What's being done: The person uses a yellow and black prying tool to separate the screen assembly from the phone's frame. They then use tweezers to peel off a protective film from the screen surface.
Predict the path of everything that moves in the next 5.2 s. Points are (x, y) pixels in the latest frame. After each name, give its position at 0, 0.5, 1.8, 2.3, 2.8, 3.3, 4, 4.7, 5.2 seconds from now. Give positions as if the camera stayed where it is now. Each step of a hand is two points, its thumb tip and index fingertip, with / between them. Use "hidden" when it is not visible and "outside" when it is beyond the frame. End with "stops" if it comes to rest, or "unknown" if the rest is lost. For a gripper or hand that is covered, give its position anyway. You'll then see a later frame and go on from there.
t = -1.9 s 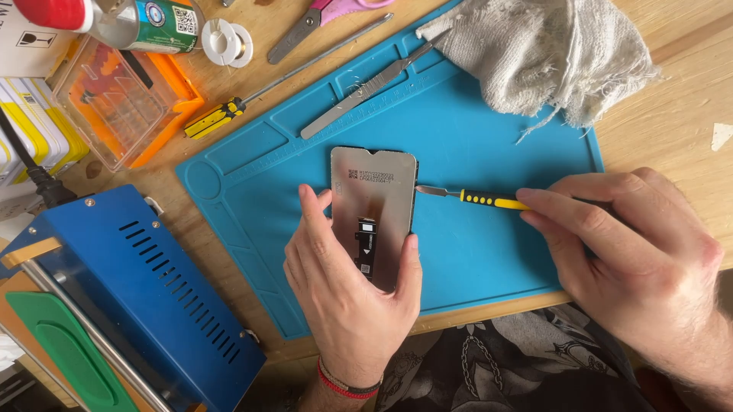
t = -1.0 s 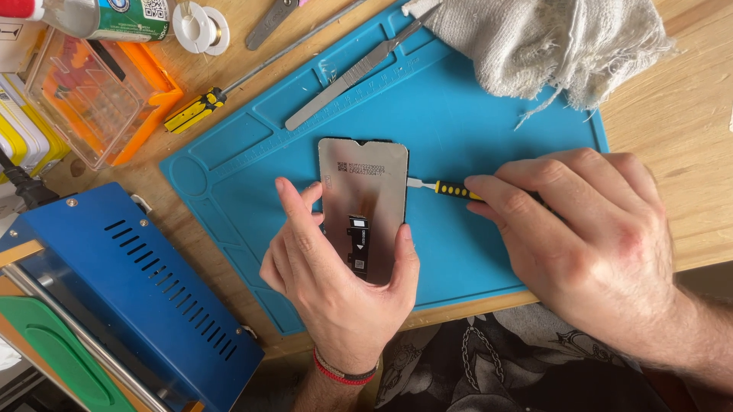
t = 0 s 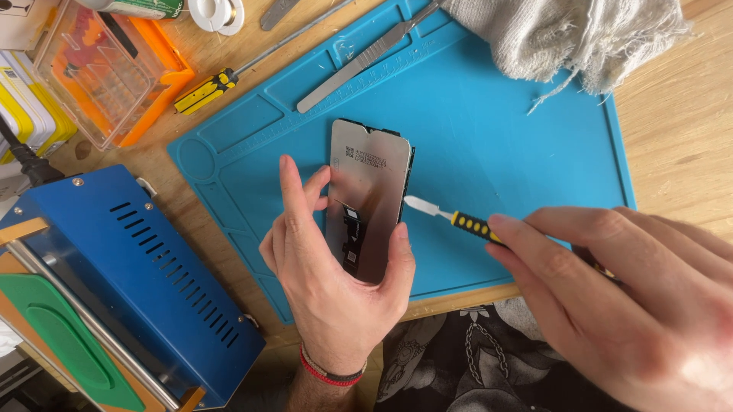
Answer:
phone screen assembly: (368, 198) (370, 199) (366, 201) (352, 212) (350, 213) (350, 215) stops
yellow and black prying tool: (483, 230) (459, 230) (438, 206) (411, 225) (396, 237) (406, 227) (413, 245) (410, 250) (385, 257)
left hand: (402, 227)/(286, 167) (406, 228)/(290, 166) (398, 229)/(333, 177) (370, 240)/(301, 191) (373, 240)/(297, 193) (387, 250)/(319, 210) (361, 261)/(300, 228) stops
right hand: (497, 234)/(500, 218) (490, 233)/(474, 236) (446, 197)/(452, 194) (452, 208)/(435, 219) (433, 212)/(416, 235) (412, 209)/(427, 227) (429, 234)/(429, 243) (414, 246)/(428, 245) (397, 249)/(403, 252)

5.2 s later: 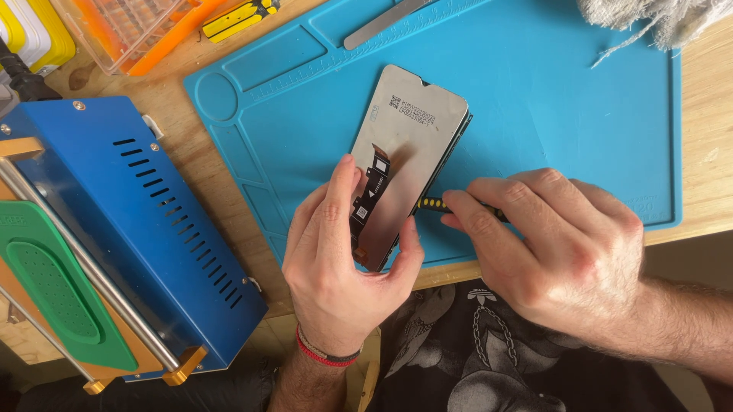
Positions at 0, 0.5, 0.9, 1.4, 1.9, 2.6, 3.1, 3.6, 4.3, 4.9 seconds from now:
phone screen assembly: (401, 166) (400, 166) (400, 166) (408, 171) (404, 176) (411, 164) (417, 161) (416, 159) (415, 164) (412, 168)
yellow and black prying tool: (438, 205) (434, 201) (438, 199) (443, 205) (443, 207) (468, 220) (483, 239) (490, 248) (441, 234) (435, 228)
left hand: (402, 213)/(346, 163) (401, 213)/(346, 161) (405, 209)/(360, 167) (410, 213)/(364, 174) (409, 244)/(362, 208) (402, 232)/(353, 197) (408, 226)/(352, 191) (404, 224)/(344, 187) (417, 241)/(358, 199) (399, 239)/(352, 198)
right hand: (455, 195)/(456, 202) (448, 187)/(454, 200) (459, 183)/(451, 193) (467, 182)/(461, 196) (465, 187)/(459, 199) (474, 220)/(478, 210) (482, 231)/(485, 225) (491, 245)/(495, 238) (450, 231)/(451, 226) (447, 223)/(456, 222)

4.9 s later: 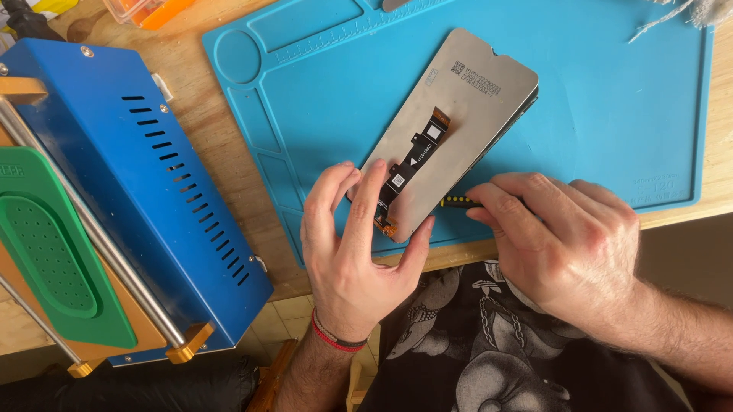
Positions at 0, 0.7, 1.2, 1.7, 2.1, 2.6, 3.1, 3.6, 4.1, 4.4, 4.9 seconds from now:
yellow and black prying tool: (460, 201) (455, 210) (455, 204) (452, 208) (449, 203) (488, 206) (464, 191) (463, 192) (456, 183) (451, 192) (453, 186)
left hand: (424, 211)/(381, 165) (418, 215)/(384, 174) (422, 214)/(387, 178) (421, 212)/(387, 175) (421, 210)/(387, 175) (426, 205)/(387, 173) (426, 208)/(389, 173) (455, 213)/(390, 175) (437, 191)/(376, 143) stops
right hand: (475, 195)/(482, 195) (469, 200)/(470, 204) (466, 200)/(471, 201) (459, 203)/(464, 201) (458, 201)/(469, 197) (499, 200)/(507, 206) (466, 194)/(475, 185) (465, 186)/(475, 185) (464, 185)/(471, 177) (464, 184)/(466, 191) (467, 184)/(467, 186)

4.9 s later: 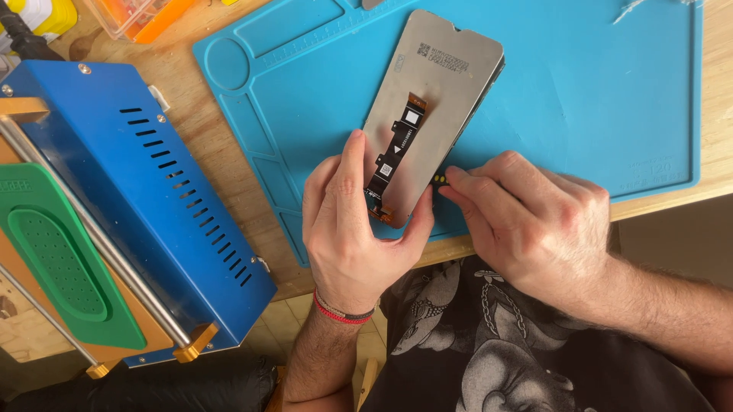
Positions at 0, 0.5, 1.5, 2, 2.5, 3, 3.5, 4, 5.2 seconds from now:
phone screen assembly: (425, 120) (427, 117) (425, 112) (423, 112) (426, 113) (424, 115) (428, 115) (426, 116) (467, 113)
yellow and black prying tool: (441, 179) (450, 181) (448, 161) (445, 160) (450, 171) (445, 172) (440, 174) (438, 169) hidden
left hand: (424, 180)/(357, 139) (428, 179)/(361, 141) (432, 178)/(357, 131) (426, 176)/(368, 136) (429, 178)/(374, 138) (425, 177)/(369, 135) (422, 182)/(376, 140) (417, 185)/(382, 145) (423, 185)/(395, 154)
right hand: (454, 176)/(455, 178) (453, 180)/(470, 179) (450, 154)/(462, 159) (448, 155)/(462, 159) (451, 168)/(467, 169) (441, 169)/(456, 166) (446, 171)/(454, 172) (448, 158)/(471, 186) unknown

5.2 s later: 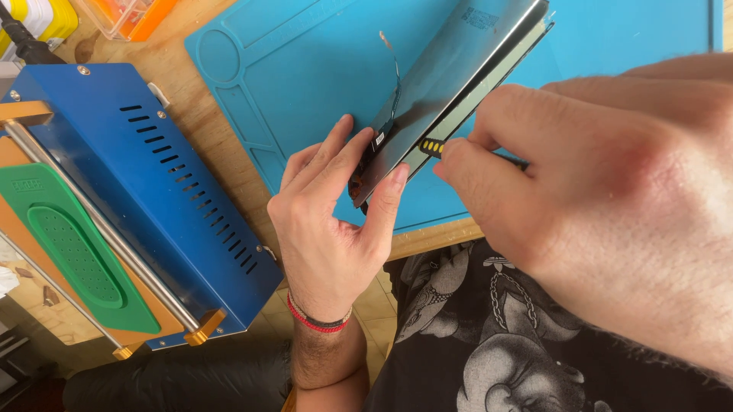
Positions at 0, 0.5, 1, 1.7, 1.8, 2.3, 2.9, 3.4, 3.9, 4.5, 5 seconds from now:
phone screen assembly: (444, 92) (451, 90) (434, 92) (427, 88) (427, 88) (412, 97) (349, 118) (363, 158) (319, 202) (343, 176) (369, 186)
yellow and black prying tool: hidden hidden (668, 104) (590, 61) stops
metal scalpel: outside outside outside outside outside outside outside outside outside outside (644, 30)
left hand: (402, 169)/(374, 138) (404, 166)/(378, 139) (387, 166)/(345, 112) (384, 163)/(341, 108) (386, 162)/(340, 107) (409, 176)/(382, 93) (326, 157)/(338, 117) (332, 200)/(341, 148) (286, 243)/(310, 161) (317, 224)/(327, 160) (331, 236)/(342, 188)

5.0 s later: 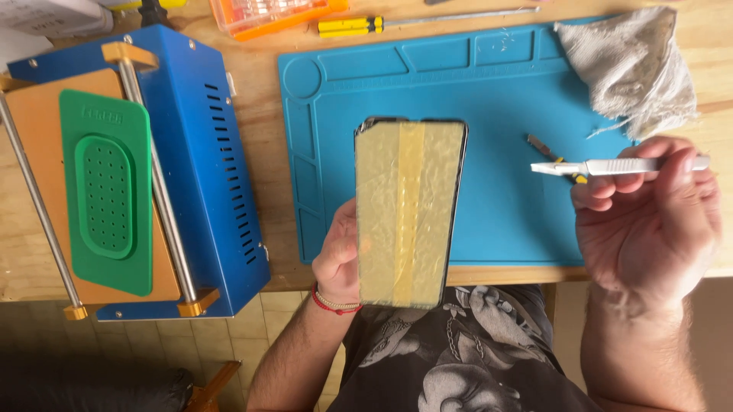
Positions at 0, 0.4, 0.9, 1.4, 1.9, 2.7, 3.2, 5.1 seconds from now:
phone screen assembly: (408, 212) (406, 236) (413, 233) (381, 244) (390, 241) (428, 223) (438, 213) (462, 202)
metal scalpel: (628, 166) (640, 168) (637, 169) (637, 210) (637, 222) (612, 174) (583, 161) (512, 215)
left hand: (363, 243)/(385, 207) (358, 243)/(393, 210) (338, 230)/(394, 204) (330, 232)/(403, 218) (348, 242)/(420, 215) (375, 248)/(399, 222) (389, 234)/(406, 213) (441, 262)/(431, 172)
right hand: (681, 157)/(648, 154) (657, 168)/(655, 163) (652, 168)/(654, 163) (661, 213)/(658, 202) (649, 232)/(641, 225) (614, 173)/(623, 177) (594, 156)/(605, 158) (479, 279)/(504, 178)

